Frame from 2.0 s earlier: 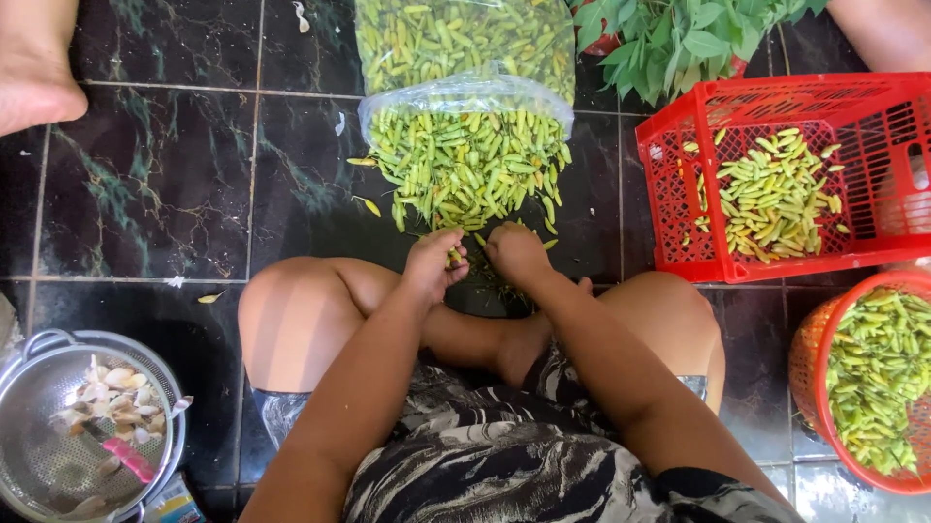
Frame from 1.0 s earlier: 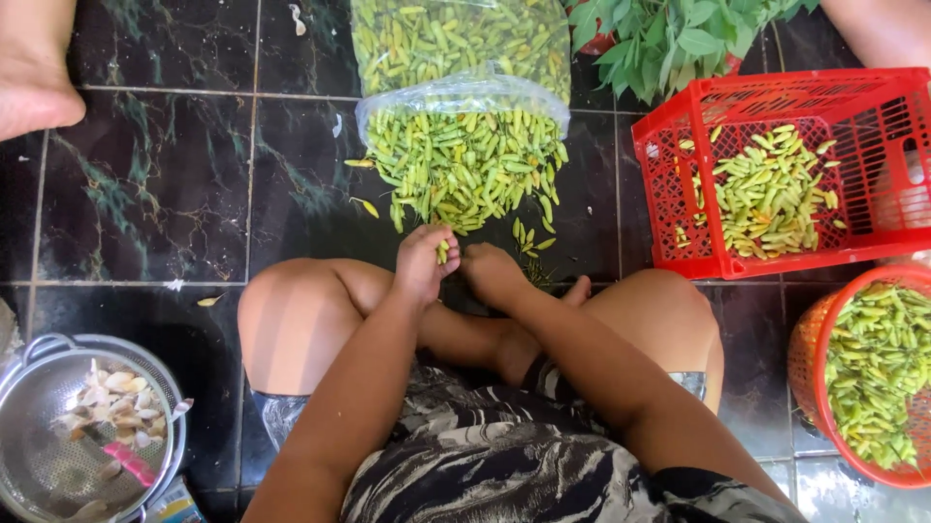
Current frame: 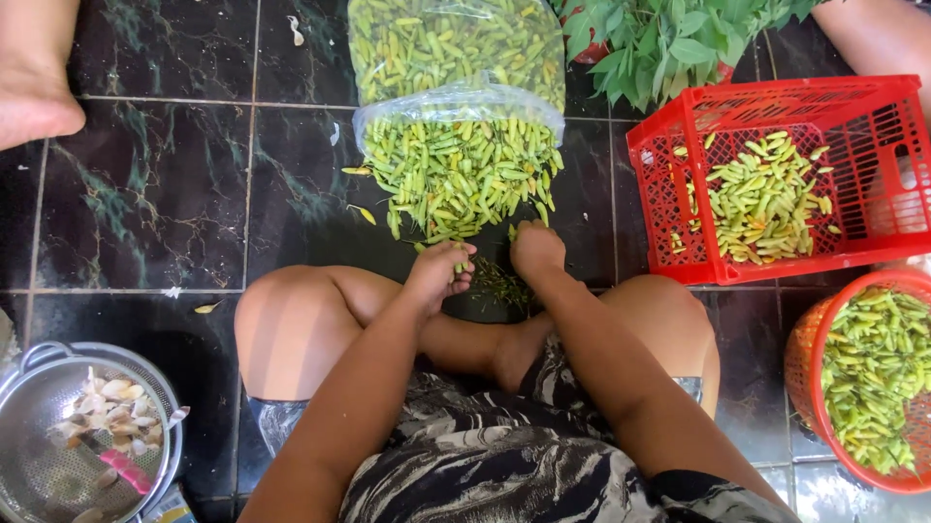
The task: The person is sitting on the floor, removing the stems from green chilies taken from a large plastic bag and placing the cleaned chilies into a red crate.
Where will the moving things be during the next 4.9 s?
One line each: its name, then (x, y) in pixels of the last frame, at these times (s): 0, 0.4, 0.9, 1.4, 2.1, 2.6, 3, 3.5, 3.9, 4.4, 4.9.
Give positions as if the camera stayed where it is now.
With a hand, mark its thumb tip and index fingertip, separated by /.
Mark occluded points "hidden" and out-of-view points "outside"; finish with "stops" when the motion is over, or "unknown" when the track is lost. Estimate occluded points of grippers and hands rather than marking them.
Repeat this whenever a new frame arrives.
handful of green chilies: (460, 266) (450, 253) (446, 251) (452, 249) (455, 259) (464, 258) (471, 264) (468, 275) (465, 261) stops
left hand: (465, 254)/(472, 251) (471, 253)/(468, 254) (467, 249)/(463, 251) (471, 247)/(461, 250) (457, 240)/(457, 241) (484, 263)/(476, 258) (486, 265)/(484, 263) (473, 259)/(475, 258) (478, 262)/(480, 255) (484, 260)/(473, 260) (474, 249)/(472, 239)
right hand: (519, 240)/(526, 239) (504, 249)/(510, 250) (486, 260)/(493, 265) (484, 249)/(488, 245) (517, 246)/(519, 243) (500, 242)/(501, 243) (498, 252)/(498, 259) (510, 254)/(512, 259) (494, 265)/(495, 269) (486, 245)/(487, 250) (514, 253)/(513, 253)

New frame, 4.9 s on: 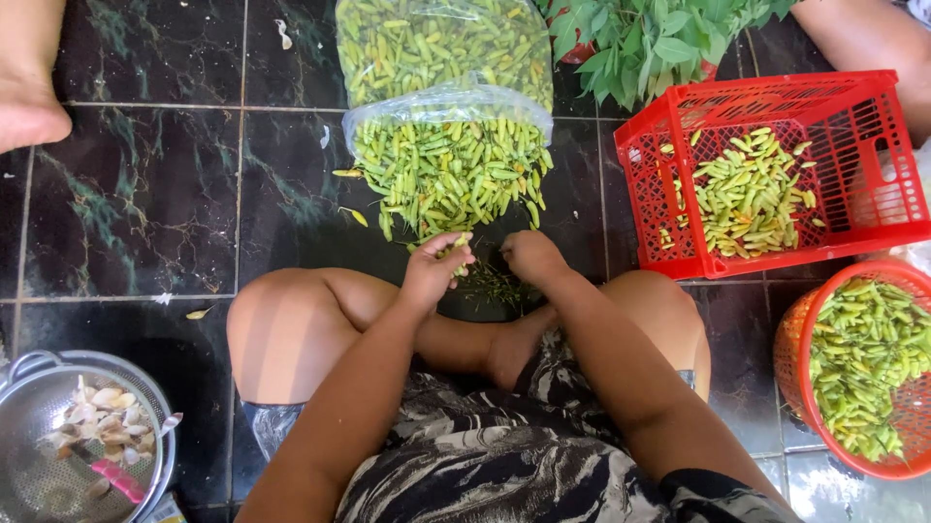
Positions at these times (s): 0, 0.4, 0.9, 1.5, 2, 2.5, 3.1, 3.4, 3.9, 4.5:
handful of green chilies: (458, 259) (453, 264) (456, 282) (445, 262) (460, 251) (523, 248) hidden hidden hidden hidden
handful of green chilies: hidden hidden hidden hidden hidden hidden hidden hidden (464, 258) (440, 245)
left hand: (466, 248)/(464, 238) (454, 238)/(461, 244) (465, 259)/(467, 262) (444, 238)/(454, 239) (451, 235)/(453, 232) (556, 291)/(559, 242) (446, 235)/(453, 216) (451, 249)/(452, 243) (473, 270)/(465, 265) (449, 247)/(450, 242)
right hand: (507, 251)/(506, 251) (497, 252)/(496, 255) (474, 249)/(472, 250) (498, 233)/(502, 232) (473, 229)/(453, 231) (518, 219)/(508, 214) (572, 179)/(568, 173) (522, 217)/(528, 213) (468, 248)/(466, 248) (520, 220)/(530, 204)

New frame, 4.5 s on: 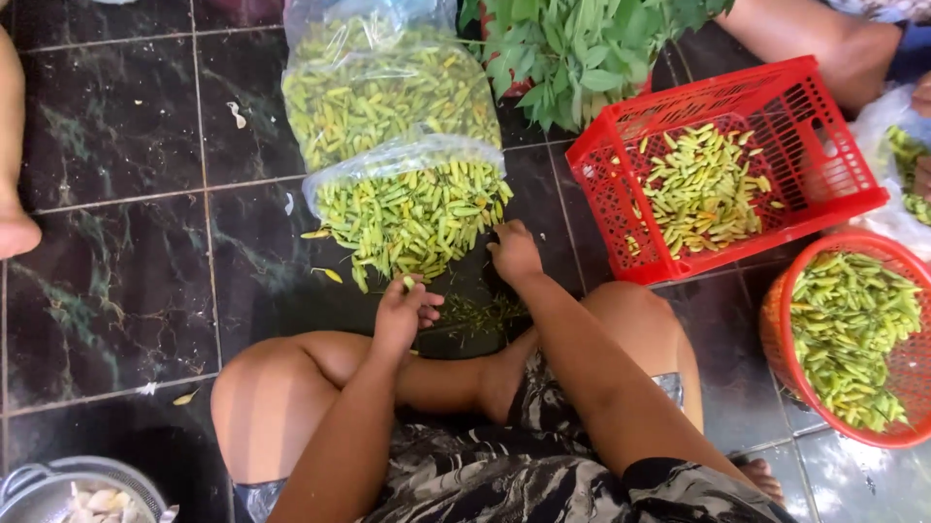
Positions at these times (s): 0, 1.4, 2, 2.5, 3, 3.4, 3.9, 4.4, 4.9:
handful of green chilies: (409, 285) (431, 291) (419, 288) (415, 290) (415, 287) (411, 296) (431, 298) (412, 296) (407, 283)
left hand: (417, 285)/(419, 280) (445, 292)/(439, 289) (429, 291)/(428, 277) (432, 283)/(427, 288) (435, 280)/(431, 282) (424, 285)/(418, 277) (439, 298)/(434, 299) (426, 292)/(424, 283) (425, 281)/(425, 282)
right hand: (487, 246)/(495, 229) (442, 290)/(442, 281) (477, 276)/(479, 265) (449, 284)/(454, 287) (435, 282)/(449, 293) (505, 261)/(512, 257) (439, 286)/(449, 297) (480, 241)/(486, 229) (435, 289)/(436, 282)

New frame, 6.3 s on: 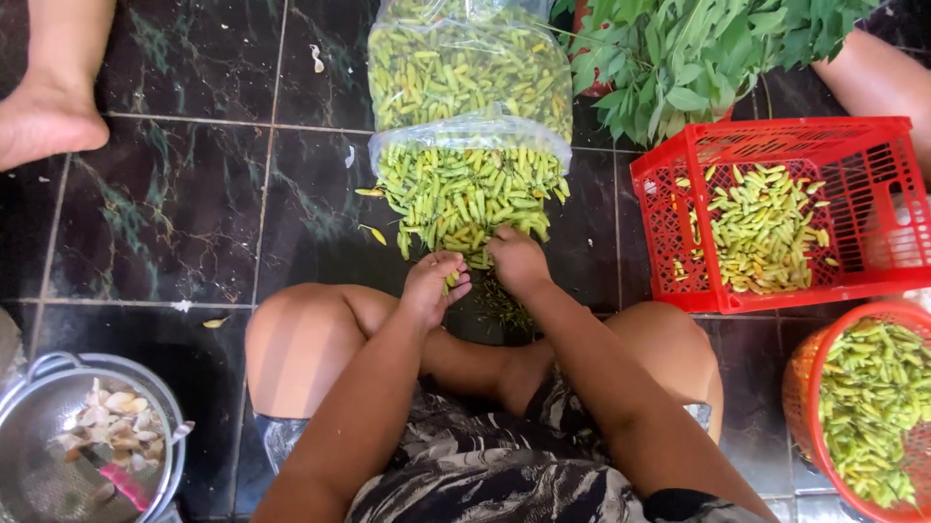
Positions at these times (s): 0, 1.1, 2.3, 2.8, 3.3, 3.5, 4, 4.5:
handful of green chilies: (451, 280) (478, 296) (482, 283) (481, 298) (465, 288) (470, 288) (463, 279) (473, 285)
plump green chili: hidden (580, 251) (580, 251) (580, 251) (560, 249) (504, 263) hidden hidden
left hand: (460, 255)/(454, 257) (482, 289)/(487, 281) (500, 285)/(491, 283) (483, 281)/(484, 285) (470, 265)/(480, 263) (485, 264)/(478, 273) (467, 256)/(464, 260) (477, 257)/(472, 265)
right hand: (497, 249)/(496, 249) (516, 265)/(524, 260) (500, 271)/(504, 262) (502, 293)/(507, 292) (568, 261)/(570, 261) (517, 279)/(514, 279) (517, 276)/(534, 281) (512, 266)/(518, 263)

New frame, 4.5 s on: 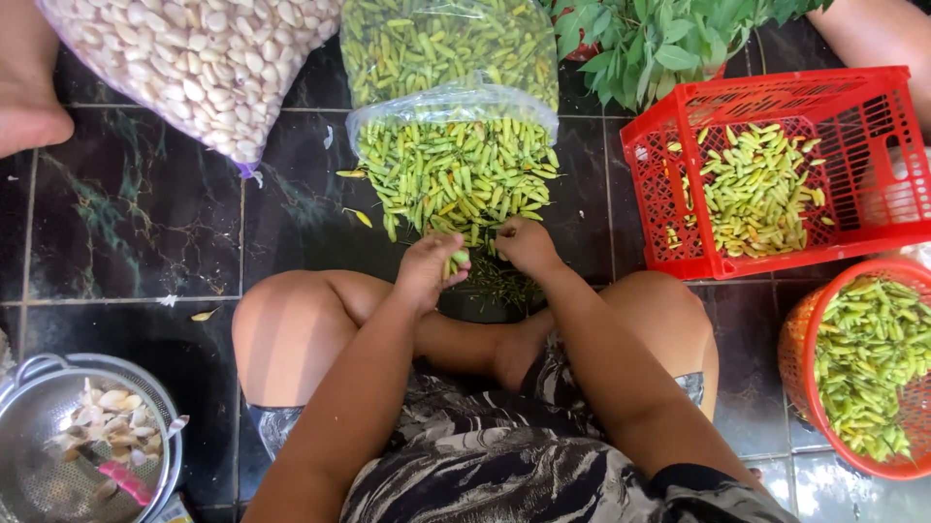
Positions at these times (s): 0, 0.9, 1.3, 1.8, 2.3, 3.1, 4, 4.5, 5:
handful of green chilies: (455, 261) (453, 262) (468, 260) (451, 263) (456, 266) (448, 269) (447, 255) (449, 258) (424, 241)
left hand: (457, 233)/(453, 242) (465, 261)/(463, 256) (476, 263)/(474, 254) (463, 248)/(459, 245) (465, 248)/(459, 245) (455, 251)/(450, 248) (461, 245)/(450, 240) (467, 253)/(457, 253) (435, 226)/(424, 224)
right hand: (494, 240)/(501, 236) (488, 244)/(490, 247) (484, 245)/(484, 254) (495, 242)/(497, 239) (475, 257)/(471, 249) (499, 214)/(510, 204) (489, 237)/(494, 238) (477, 245)/(482, 236) (485, 258)/(491, 252)

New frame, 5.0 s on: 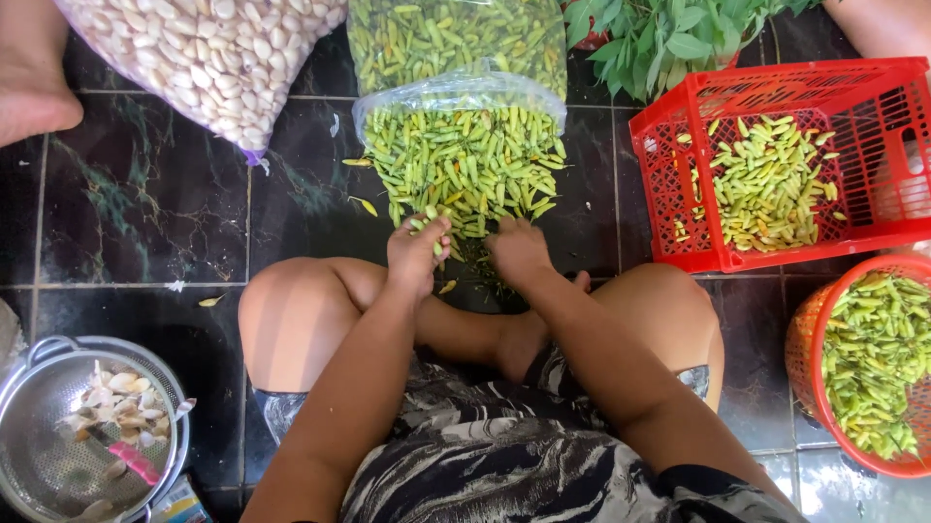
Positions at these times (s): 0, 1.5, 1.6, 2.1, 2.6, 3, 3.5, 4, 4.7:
handful of green chilies: (432, 234) (588, 242) (619, 239) (829, 187) hidden hidden hidden hidden hidden
handful of green chilies: hidden hidden hidden hidden hidden hidden (496, 267) (473, 274) (468, 264)
left hand: (443, 218)/(432, 217) (647, 257)/(642, 197) (696, 265)/(687, 178) (596, 225)/(571, 181) (465, 267)/(462, 261) (495, 275)/(487, 266) (499, 280)/(497, 272) (477, 261)/(480, 254) (467, 246)/(465, 248)
right hand: (493, 252)/(498, 246) (606, 210)/(601, 215) (652, 203)/(643, 204) (861, 166)/(828, 179) (542, 221)/(540, 213) (525, 245)/(527, 238) (494, 251)/(499, 258) (539, 248)/(543, 244) (507, 238)/(512, 234)

